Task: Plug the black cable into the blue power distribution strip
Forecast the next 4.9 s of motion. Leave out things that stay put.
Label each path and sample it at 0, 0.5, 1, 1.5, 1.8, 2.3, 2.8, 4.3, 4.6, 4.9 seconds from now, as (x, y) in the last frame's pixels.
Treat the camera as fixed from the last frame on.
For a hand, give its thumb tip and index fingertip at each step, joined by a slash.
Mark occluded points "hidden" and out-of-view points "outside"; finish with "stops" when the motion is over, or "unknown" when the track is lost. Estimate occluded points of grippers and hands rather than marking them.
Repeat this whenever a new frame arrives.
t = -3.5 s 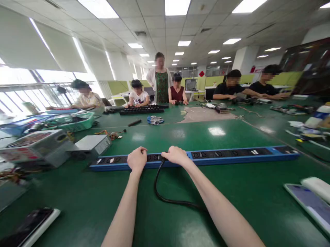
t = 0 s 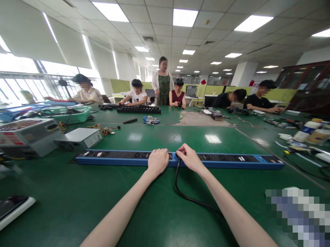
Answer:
black power cable: (186, 197) (182, 195) (181, 195) (182, 196) (208, 198) (215, 202) (217, 204) (231, 199) (239, 202) (236, 202)
right hand: (179, 151)/(180, 152) (176, 153)/(178, 153) (176, 153)/(177, 153) (176, 152)/(177, 151) (197, 138)/(198, 138) (203, 152)/(204, 152) (203, 153)/(204, 153) (216, 140)/(217, 140) (228, 148)/(228, 146) (222, 150)/(219, 151)

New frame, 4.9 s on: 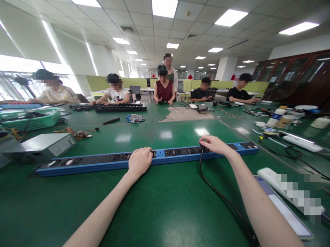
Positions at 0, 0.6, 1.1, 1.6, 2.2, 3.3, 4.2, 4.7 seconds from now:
black power cable: (217, 192) (187, 182) (194, 180) (193, 180) (192, 179) (191, 179) (189, 176) (205, 180)
right hand: (203, 143)/(201, 144) (201, 134)/(208, 134) (199, 137)/(204, 143) (197, 140)/(202, 144) (196, 141)/(200, 146) (195, 142)/(198, 145) (197, 141)/(200, 144) (214, 137)/(213, 134)

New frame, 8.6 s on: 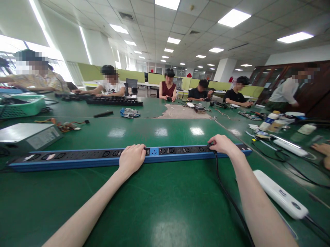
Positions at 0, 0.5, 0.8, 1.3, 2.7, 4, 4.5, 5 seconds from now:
black power cable: (227, 193) (229, 193) (229, 194) (229, 197) (238, 208) (220, 180) (235, 165) hidden
left hand: (144, 149)/(146, 150) (143, 149)/(145, 150) (143, 149)/(145, 150) (143, 150)/(145, 150) (142, 151)/(144, 152) (187, 158)/(192, 146) stops
right hand: (212, 148)/(210, 144) (212, 147)/(210, 145) (212, 147)/(210, 145) (212, 147)/(211, 145) (210, 149)/(210, 147) (208, 145)/(213, 147) (225, 133)/(231, 137) unknown

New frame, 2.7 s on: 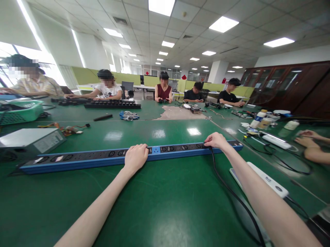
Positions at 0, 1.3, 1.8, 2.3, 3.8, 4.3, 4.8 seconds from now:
black power cable: (231, 192) (215, 170) (227, 157) hidden (233, 158) hidden hidden
left hand: (147, 148)/(148, 149) (186, 153)/(190, 143) stops
right hand: (206, 145)/(206, 143) (204, 141)/(209, 143) (218, 130)/(223, 133) unknown

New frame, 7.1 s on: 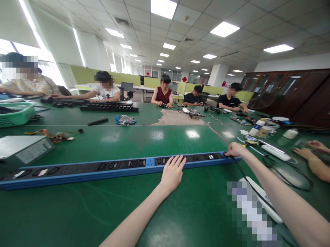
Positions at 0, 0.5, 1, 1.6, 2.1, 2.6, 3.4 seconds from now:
black power cable: hidden (254, 189) (268, 183) (264, 195) (234, 195) (197, 183) (219, 178)
left hand: (182, 170)/(187, 159) (182, 171)/(188, 159) (182, 171)/(188, 160) outside/(252, 213) (253, 246)/outside (199, 153)/(200, 155) (181, 167)/(186, 158)

